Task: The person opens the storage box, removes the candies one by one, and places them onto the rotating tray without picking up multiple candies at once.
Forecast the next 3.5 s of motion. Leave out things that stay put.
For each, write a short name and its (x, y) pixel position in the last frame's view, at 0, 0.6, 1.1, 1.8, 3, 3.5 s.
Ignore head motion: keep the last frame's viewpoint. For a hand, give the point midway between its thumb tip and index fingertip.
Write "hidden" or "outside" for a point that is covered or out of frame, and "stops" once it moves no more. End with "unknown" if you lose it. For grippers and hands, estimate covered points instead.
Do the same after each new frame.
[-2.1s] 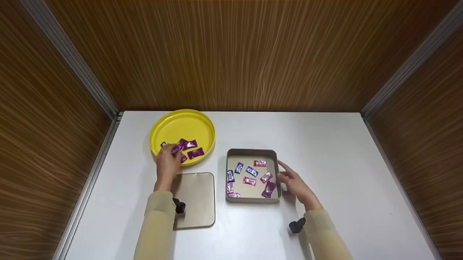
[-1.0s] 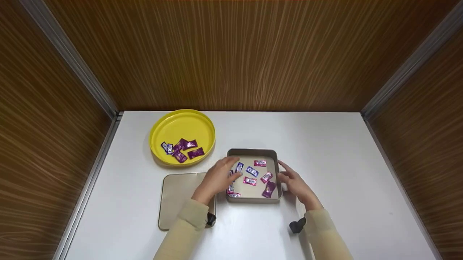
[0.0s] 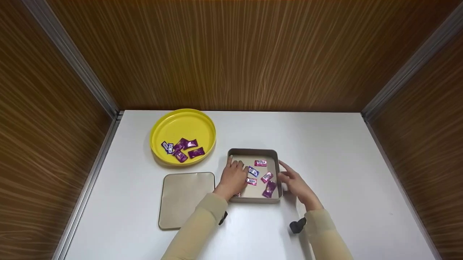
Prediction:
blue and white wrapped candy: hidden hidden hidden (245, 179) (221, 162) (190, 155)
left hand: (250, 173) (246, 174) (246, 176) (247, 177) (225, 161) (195, 151)

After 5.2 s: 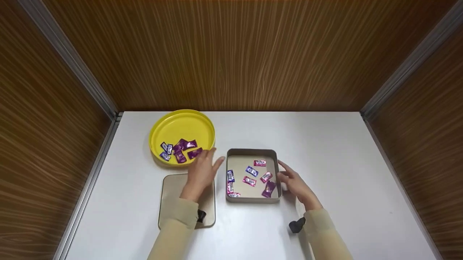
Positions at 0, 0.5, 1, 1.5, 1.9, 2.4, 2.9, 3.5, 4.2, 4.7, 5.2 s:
blue and white wrapped candy: (231, 176) (231, 176) (231, 176) (235, 174) hidden hidden hidden (250, 186) (245, 177) (223, 164) (198, 160)
left hand: (223, 151) (254, 168) (259, 175) (259, 177) (249, 180) (247, 178) (250, 181) (249, 179) (245, 174) (226, 163) (203, 159)

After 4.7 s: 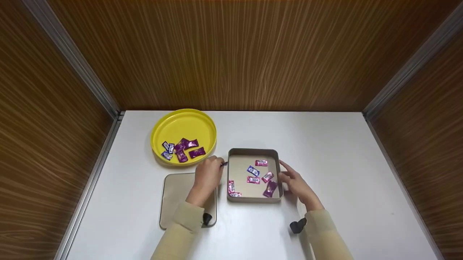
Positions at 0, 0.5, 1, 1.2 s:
blue and white wrapped candy: (224, 164) (200, 160) (181, 154) (177, 150)
left hand: (227, 162) (204, 158) (185, 152) (180, 150)

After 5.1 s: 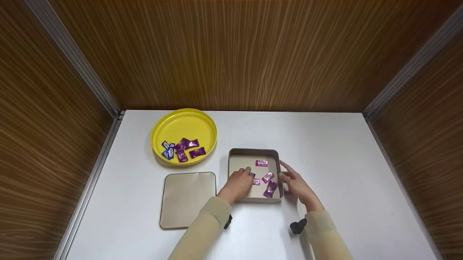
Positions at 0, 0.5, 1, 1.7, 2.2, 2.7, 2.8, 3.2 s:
blue and white wrapped candy: (252, 175) (251, 174) (252, 173) (252, 173) (239, 165) (217, 156) (213, 155) (197, 150)
left hand: (253, 176) (251, 176) (250, 177) (251, 173) (240, 165) (220, 155) (216, 154) (201, 151)

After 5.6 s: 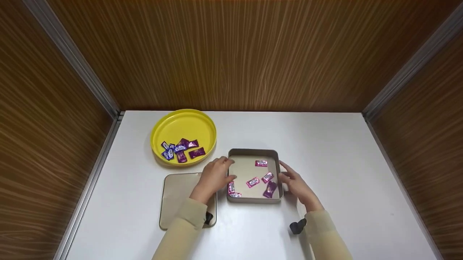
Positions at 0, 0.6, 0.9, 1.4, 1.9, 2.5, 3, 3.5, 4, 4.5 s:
pink and white wrapped candy: (236, 194) (236, 194) (236, 194) (238, 194) (241, 194) hidden hidden (238, 168) (229, 163) (205, 154)
left hand: (239, 167) (249, 179) (249, 183) (246, 185) (246, 189) (247, 182) (249, 177) (244, 167) (236, 162) (211, 152)

